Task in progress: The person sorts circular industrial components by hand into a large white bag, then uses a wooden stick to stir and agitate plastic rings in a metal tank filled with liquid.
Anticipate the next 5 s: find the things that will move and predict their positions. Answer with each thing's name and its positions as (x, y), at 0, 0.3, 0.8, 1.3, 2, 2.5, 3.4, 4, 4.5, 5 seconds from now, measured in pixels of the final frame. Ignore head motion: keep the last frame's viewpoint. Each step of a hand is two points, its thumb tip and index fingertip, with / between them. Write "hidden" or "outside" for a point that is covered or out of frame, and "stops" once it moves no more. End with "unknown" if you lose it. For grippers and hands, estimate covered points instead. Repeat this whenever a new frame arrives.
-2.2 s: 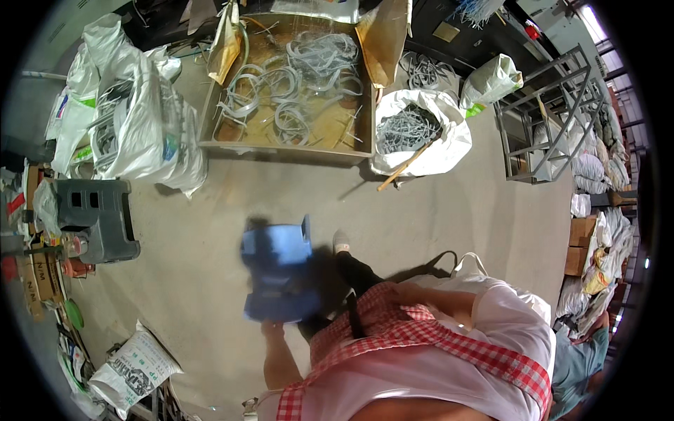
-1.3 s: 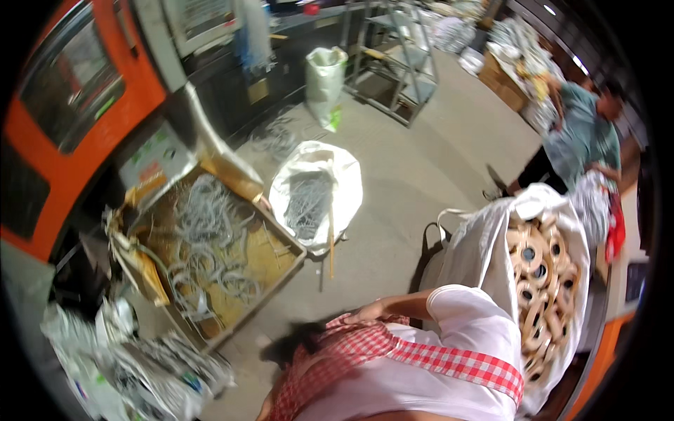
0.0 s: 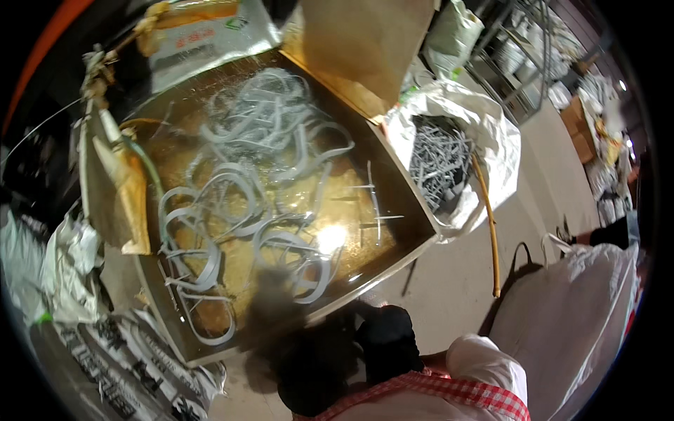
long bamboo stick: (491, 219) (491, 219) (490, 225) (493, 297) (531, 240) (348, 276) (427, 118) (441, 170) (478, 219) (499, 250)
left hand: (272, 386)/(267, 382) (280, 395)/(275, 390) (260, 378)/(251, 366) (355, 357)/(354, 335) (395, 353)/(395, 327) (405, 281)/(395, 267) (356, 322)/(351, 305) (365, 325)/(361, 305) (368, 328)/(367, 309) (362, 326)/(362, 307)
right hand: (403, 347)/(407, 350) (418, 298)/(420, 298) (487, 245)/(493, 229) (474, 354)/(473, 355) (466, 372)/(470, 372) (447, 357)/(455, 340) (342, 119)/(345, 115) (345, 187)/(349, 179) (390, 236)/(388, 230) (470, 249)/(451, 235)

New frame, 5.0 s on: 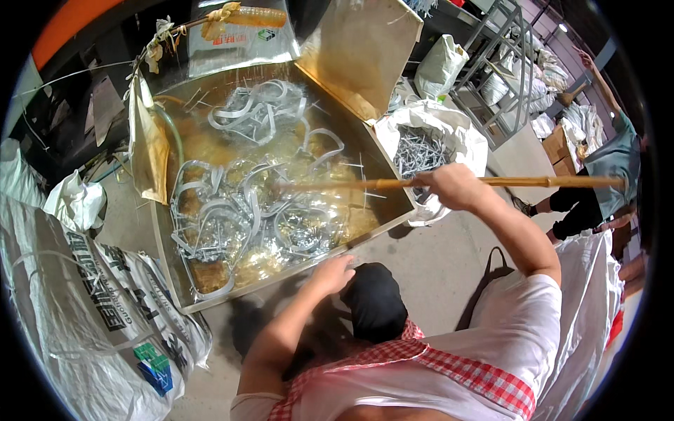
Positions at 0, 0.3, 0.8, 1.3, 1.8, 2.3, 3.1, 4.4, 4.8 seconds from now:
long bamboo stick: (453, 182) (441, 157) (385, 145) (356, 116) (370, 129) (402, 125) (318, 111) (374, 116) (404, 125)
right hand: (434, 187)/(420, 181) (407, 151)/(403, 147) (346, 137)/(337, 129) (282, 120)/(284, 119) (311, 151)/(304, 149) (396, 136)/(378, 128) (309, 115)/(305, 104) (308, 130)/(309, 126) (345, 150)/(340, 151)

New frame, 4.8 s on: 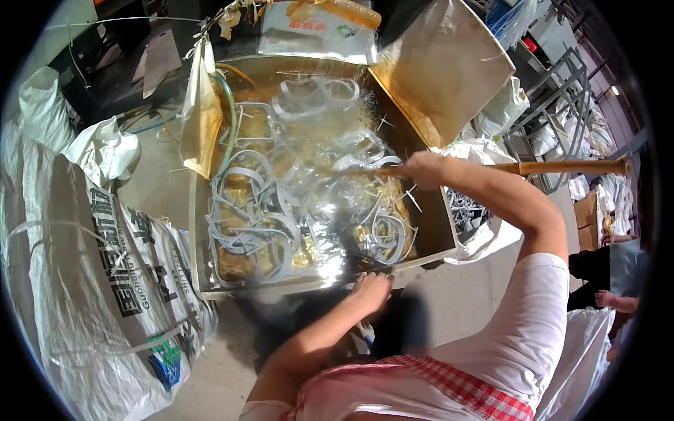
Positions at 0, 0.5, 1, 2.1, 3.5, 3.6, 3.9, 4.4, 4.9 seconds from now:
long bamboo stick: (479, 169) (488, 204) (446, 192) (447, 236) (381, 163) (375, 159) (370, 157) (366, 160) (371, 176)
right hand: (417, 178)/(410, 176) (478, 207)/(463, 195) (418, 171)/(413, 163) (410, 225)/(404, 215) (371, 166)/(372, 153) (368, 163)/(368, 148) (363, 158)/(362, 144) (360, 164)/(359, 150) (341, 161)/(335, 148)

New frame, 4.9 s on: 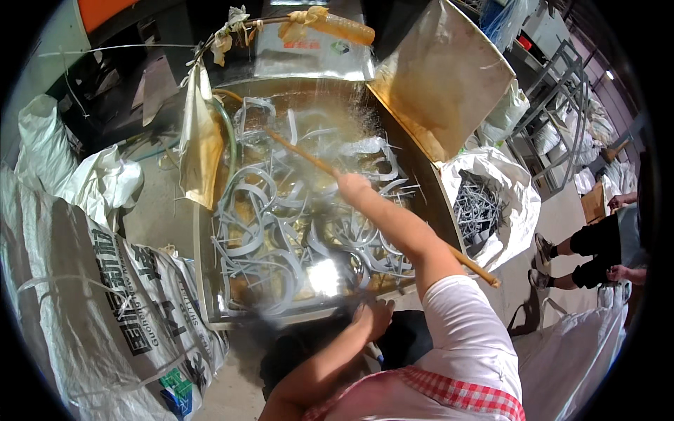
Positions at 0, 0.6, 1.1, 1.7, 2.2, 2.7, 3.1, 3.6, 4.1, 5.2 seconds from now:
long bamboo stick: (374, 198) (444, 243) (417, 225) (385, 178) (394, 192) (409, 200) (406, 219) (487, 226) (468, 263) (444, 237)
right hand: (342, 185)/(336, 172) (439, 249)/(432, 227) (397, 224)/(392, 206) (377, 178)/(373, 168) (365, 175)/(362, 170) (390, 193)/(382, 177) (372, 200)/(360, 187) (468, 213)/(457, 198) (445, 250)/(441, 243) (442, 248)/(449, 227)

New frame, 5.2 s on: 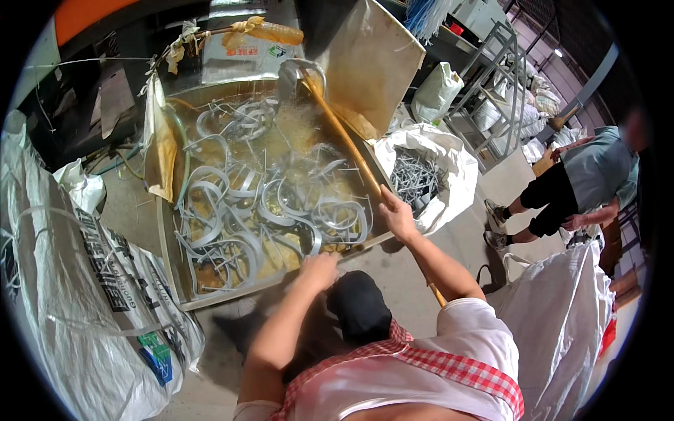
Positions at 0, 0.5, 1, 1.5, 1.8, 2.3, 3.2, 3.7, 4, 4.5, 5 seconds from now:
long bamboo stick: (379, 195) (388, 200) (367, 195) (364, 259) (376, 267) (389, 246) (353, 199) (392, 263) (381, 231) (356, 226) (365, 231)
misshapen grey plastic strap: (299, 76) (320, 103) (267, 96) (254, 220) (236, 233) (212, 203) (213, 188) (195, 162) (184, 130) (161, 142) (177, 257)
left hand: (337, 270)/(335, 258) (338, 272)/(334, 258) (320, 220)/(301, 201) (240, 211)/(239, 210) (223, 222)/(227, 220) (214, 209)/(220, 210) (216, 217)/(209, 209) (193, 185)/(189, 183) (158, 159)/(157, 159) (135, 171)/(137, 179) (180, 299)/(176, 296)
right hand: (380, 204)/(383, 185) (386, 210)/(389, 193) (391, 230)/(389, 207) (398, 275)/(386, 261) (402, 280)/(389, 267) (423, 279)/(419, 263) (366, 217)/(361, 199) (403, 280)/(398, 265) (390, 260)/(388, 245) (371, 250)/(372, 248) (386, 263)/(386, 263)

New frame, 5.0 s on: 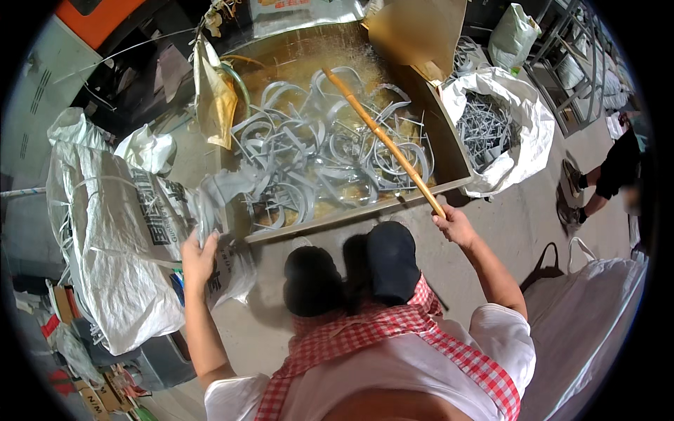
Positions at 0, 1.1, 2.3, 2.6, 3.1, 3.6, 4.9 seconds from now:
long bamboo stick: (416, 179) (429, 181) (446, 226) (454, 224) (473, 244) (527, 255) (460, 226)
misshapen grey plastic strap: (216, 198) (200, 144) (330, 141) (316, 119) (238, 77) (444, 131) hidden
left hand: (215, 234)/(214, 232) (182, 199)/(178, 186) (354, 169)/(346, 154) (344, 149)/(337, 131) (246, 85)/(248, 84) (447, 131)/(442, 127) (343, 209)/(342, 201)
right hand: (434, 218)/(435, 218) (418, 177)/(418, 168) (449, 243)/(449, 232) (463, 239)/(458, 235) (492, 277)/(486, 269) (509, 312)/(506, 304) (462, 242)/(461, 222)

